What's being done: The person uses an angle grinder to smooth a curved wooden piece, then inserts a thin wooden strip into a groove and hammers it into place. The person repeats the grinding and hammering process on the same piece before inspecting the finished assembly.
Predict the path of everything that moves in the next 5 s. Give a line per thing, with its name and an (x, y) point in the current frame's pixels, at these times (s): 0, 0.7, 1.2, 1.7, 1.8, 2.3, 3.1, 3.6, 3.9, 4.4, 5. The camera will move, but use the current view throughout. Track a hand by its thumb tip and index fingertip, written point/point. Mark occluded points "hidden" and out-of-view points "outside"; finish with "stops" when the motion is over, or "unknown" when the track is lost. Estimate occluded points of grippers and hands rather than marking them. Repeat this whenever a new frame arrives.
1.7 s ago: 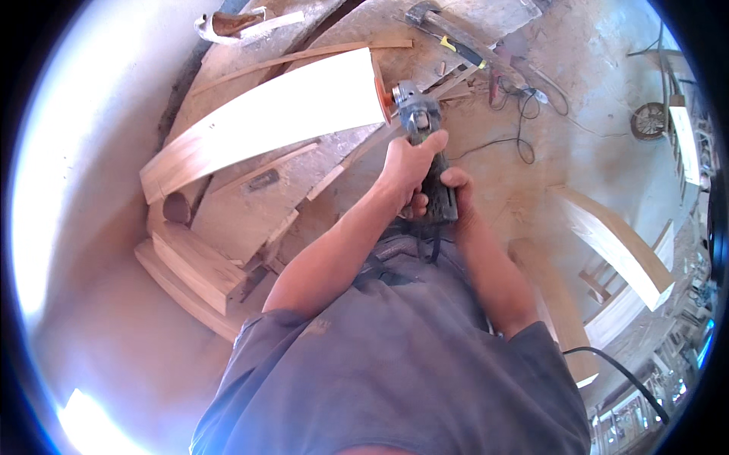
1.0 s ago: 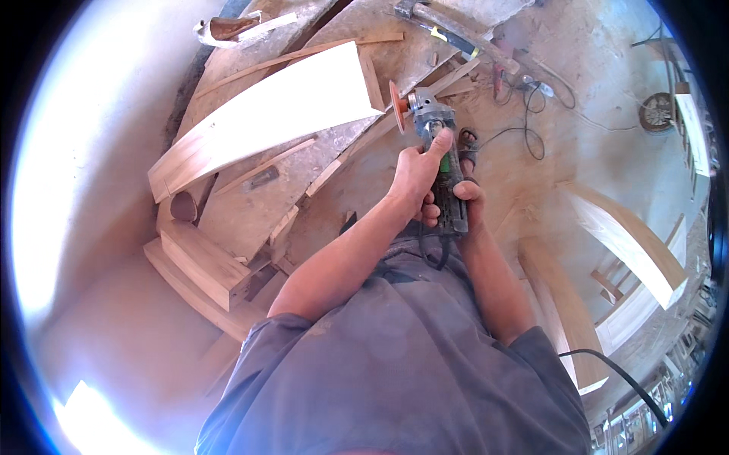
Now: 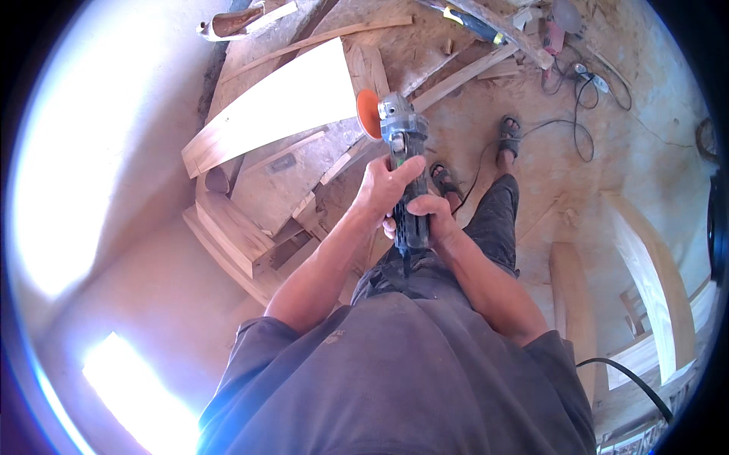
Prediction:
angle grinder with orange disc: (406, 162) (453, 131) (493, 21) outside outside outside outside stops
curved wooden beam with a crack: (273, 105) (273, 105) (273, 105) (273, 105) (273, 105) (273, 105) (273, 105) (248, 133) (239, 135) (274, 130) (275, 151)
left hand: (418, 160)/(414, 171) (445, 119)/(463, 141) (356, 116)/(311, 101) (376, 117)/(325, 94) (380, 122)/(330, 95) (396, 135)/(358, 102) (277, 124)/(257, 110) (226, 172)/(216, 177) (212, 156)/(209, 156) (224, 169)/(229, 159) (219, 174)/(225, 167)
right hand: (414, 206)/(388, 199) (467, 185)/(433, 174) (507, 87)/(506, 62) (509, 13)/outside (513, 2)/outside (529, 13)/outside (419, 33)/(432, 15) (400, 27)/(424, 25) (422, 31)/(437, 28) (414, 24)/(422, 37) (460, 93)/(461, 102)

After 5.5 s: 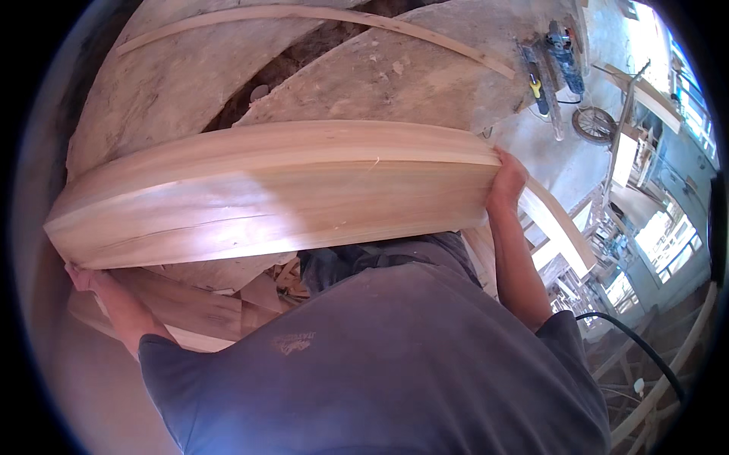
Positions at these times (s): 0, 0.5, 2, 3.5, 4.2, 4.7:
curved wooden beam with a crack: (285, 193) (289, 156) (267, 128) (319, 95) (481, 225) (484, 239)
left hand: (72, 267)/(70, 255) (77, 221)/(78, 205) unknown
right hand: (497, 152)/(493, 148) (537, 163)/(530, 158) (461, 170)/(454, 171) (402, 264)/(451, 240) (482, 320)/(491, 298) (485, 310)/(485, 298)

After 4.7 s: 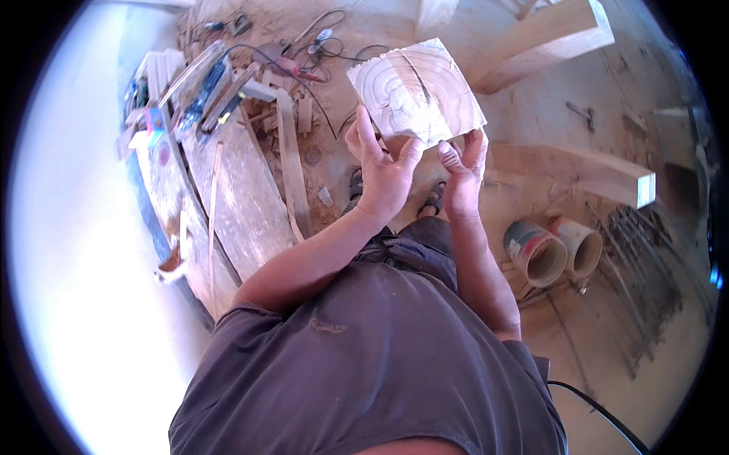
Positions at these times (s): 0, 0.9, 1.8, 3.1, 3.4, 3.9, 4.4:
curved wooden beam with a crack: (416, 97) (409, 107) (420, 97) (433, 79) (426, 78) (408, 67) (433, 80)
left hand: (416, 143)/(356, 109) (374, 141)/(345, 96) (408, 65)/(408, 25) (416, 28)/outside (412, 7)/outside (372, 6)/outside (436, 95)/(376, 36)
right hand: (439, 144)/(470, 119) (438, 157)/(465, 116) (423, 147)/(451, 115) (470, 157)/(465, 152) (417, 262)/(416, 268) (441, 211)/(441, 211) (492, 84)/(513, 79)

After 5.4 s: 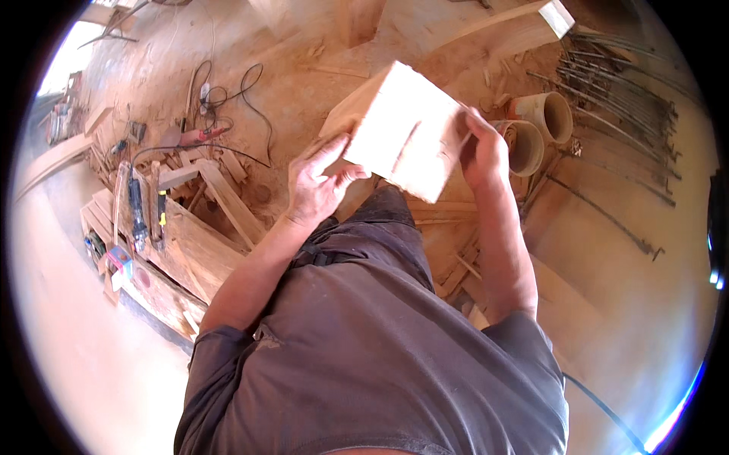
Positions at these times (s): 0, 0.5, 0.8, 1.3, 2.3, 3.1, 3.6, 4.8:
curved wooden beam with a crack: (393, 127) (422, 177) (404, 182) (399, 180) (268, 83) (352, 153) (341, 183) (288, 143)
left hand: (368, 169)/(355, 133) (328, 175)/(334, 176) (330, 175)/(342, 186) (366, 188)/(385, 189) (299, 134)/(315, 125) (266, 149)/(295, 119) (260, 176)/(279, 138) (235, 146)/(238, 133)
right hand: (475, 113)/(458, 104) (523, 214)/(511, 210) (496, 236)/(486, 241) (444, 187)/(441, 204) (347, 97)/(343, 109) (393, 131)/(368, 125) (402, 161)/(374, 152) (337, 134)/(325, 107)

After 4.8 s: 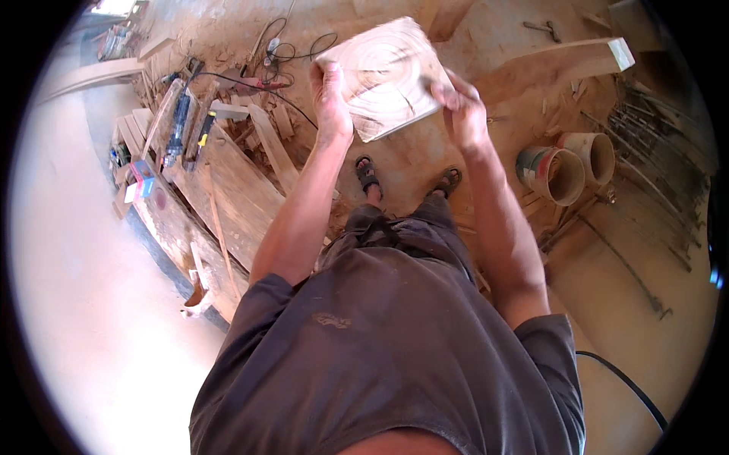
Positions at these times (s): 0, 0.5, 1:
left hand: (329, 66)/(332, 59) (340, 67)/(327, 64) (395, 46)/(394, 26)
right hand: (433, 82)/(422, 62) (421, 57)/(405, 50) (476, 177)/(464, 180)

